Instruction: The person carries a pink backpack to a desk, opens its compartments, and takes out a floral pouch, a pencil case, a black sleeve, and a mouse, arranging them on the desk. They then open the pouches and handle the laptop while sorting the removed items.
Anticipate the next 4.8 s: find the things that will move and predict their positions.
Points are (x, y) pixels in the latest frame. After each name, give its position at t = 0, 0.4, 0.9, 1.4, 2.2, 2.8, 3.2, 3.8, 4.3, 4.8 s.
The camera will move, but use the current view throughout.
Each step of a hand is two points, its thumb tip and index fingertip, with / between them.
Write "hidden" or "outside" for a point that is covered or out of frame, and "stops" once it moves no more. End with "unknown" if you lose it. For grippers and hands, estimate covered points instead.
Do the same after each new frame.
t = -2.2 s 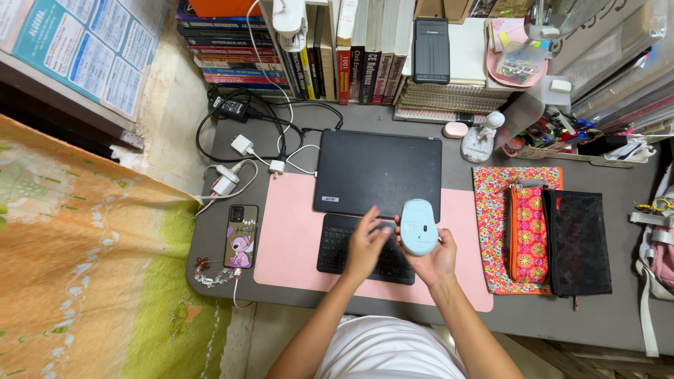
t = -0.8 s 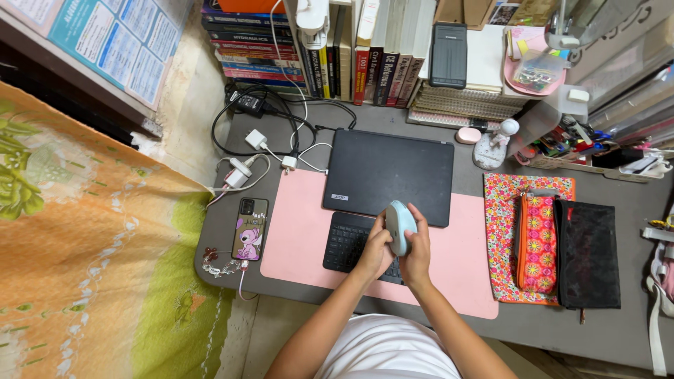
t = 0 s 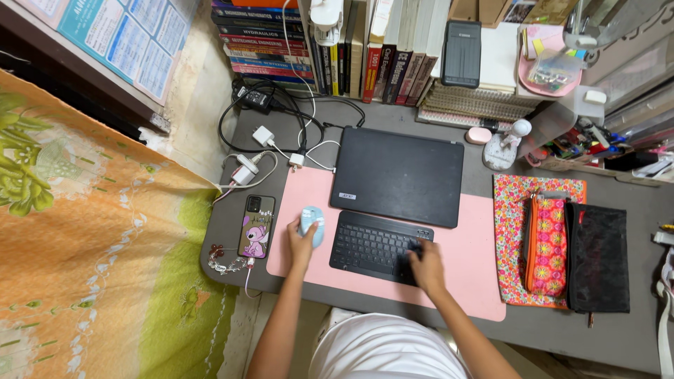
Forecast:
floral pouch with orange zipper: (513, 238) (513, 238) (513, 238) (513, 238) (503, 232) (384, 215) (382, 222) (399, 249) (405, 251) (398, 249)
left hand: (317, 222)/(302, 217) (308, 225)/(294, 220) (331, 224)/(306, 211) (486, 235)/(472, 219) (475, 234)/(478, 226) (353, 234)/(347, 227) (376, 263)/(358, 247) (454, 222)/(454, 208) (455, 231)/(446, 223) (446, 228)/(439, 221)
right hand: (409, 250)/(419, 237) (426, 259)/(439, 250) (434, 256)/(443, 247) (521, 246)/(536, 229) (531, 253)/(536, 235) (462, 248)/(468, 244) (452, 237)/(450, 238) (461, 229)/(473, 212) (469, 226)/(466, 220) (461, 234)/(456, 229)

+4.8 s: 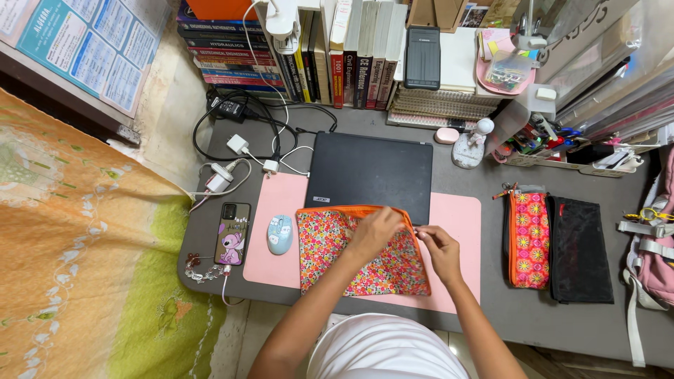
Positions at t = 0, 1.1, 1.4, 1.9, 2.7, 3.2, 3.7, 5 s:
black keyboard: (357, 249) (357, 249) (357, 249) (363, 266) (367, 282) (416, 269) (400, 225) hidden
floral pouch with orange zipper: (361, 252) (344, 204) (336, 196) (333, 203) (338, 204) (335, 203) (340, 207) (334, 203)
left hand: (404, 228)/(397, 221) (355, 218)/(347, 187) (351, 204)/(361, 181) (324, 225)/(331, 197) (323, 235)/(328, 211) (327, 232)/(327, 196) (358, 244)/(370, 205) (351, 236)/(346, 201)
right hand: (422, 233)/(417, 229) (406, 217)/(400, 210) (374, 238)/(371, 240) (378, 253)/(393, 231) (375, 269)/(391, 247) (439, 260)/(437, 254) (423, 220)/(416, 220) (353, 221)/(358, 205)

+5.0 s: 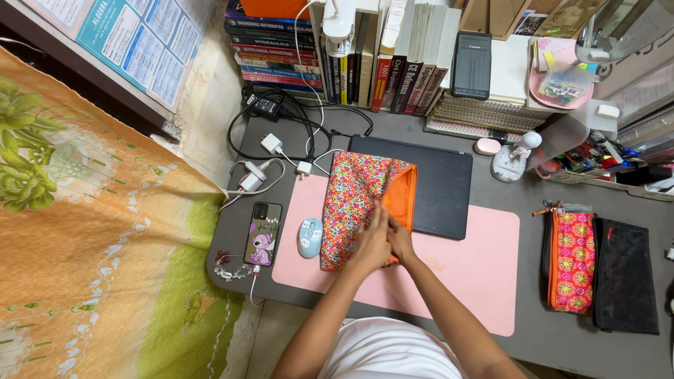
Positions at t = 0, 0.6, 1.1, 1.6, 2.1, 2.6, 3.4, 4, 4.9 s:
floral pouch with orange zipper: (365, 208) (365, 213) (368, 214) (364, 214) (363, 220) (374, 233) (469, 251) (524, 264) (516, 261)
left hand: (383, 243)/(380, 207) (385, 234)/(378, 203) (380, 267)/(378, 269) (380, 271)/(384, 271) (373, 284)/(376, 282) (343, 255)/(339, 254) (425, 260)/(423, 248) (483, 263)/(477, 264) (517, 199)/(517, 182)
right hand: (381, 226)/(386, 210) (396, 275)/(391, 277) (385, 274)/(384, 280) (400, 279)/(397, 276) (412, 253)/(410, 254) (391, 248)/(393, 235) (495, 255)/(498, 251) (558, 257)/(559, 261) (556, 255)/(554, 252)

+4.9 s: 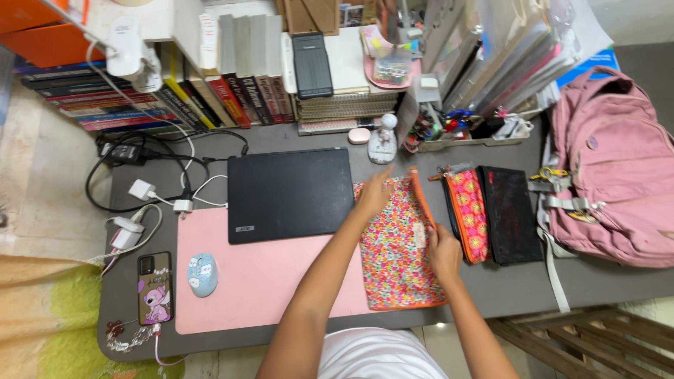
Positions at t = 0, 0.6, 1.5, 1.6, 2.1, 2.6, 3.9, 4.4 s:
pink backpack: (616, 168) (616, 168) (616, 168) (616, 168) (628, 176) (647, 188) (388, 227) (382, 228)
left hand: (393, 184)/(390, 168) (352, 290)/(344, 255) (358, 260)/(348, 240) (374, 251)/(365, 232) (458, 223)/(456, 208) (461, 215)/(461, 202) (328, 243)/(326, 228) (344, 234)/(348, 217)
right hand: (432, 228)/(433, 225) (408, 236)/(420, 218) (440, 226)/(451, 213) (477, 209)/(501, 196) (542, 151)/(595, 138) (624, 176)/(639, 157) (385, 296)/(372, 270) (387, 145)/(389, 141)

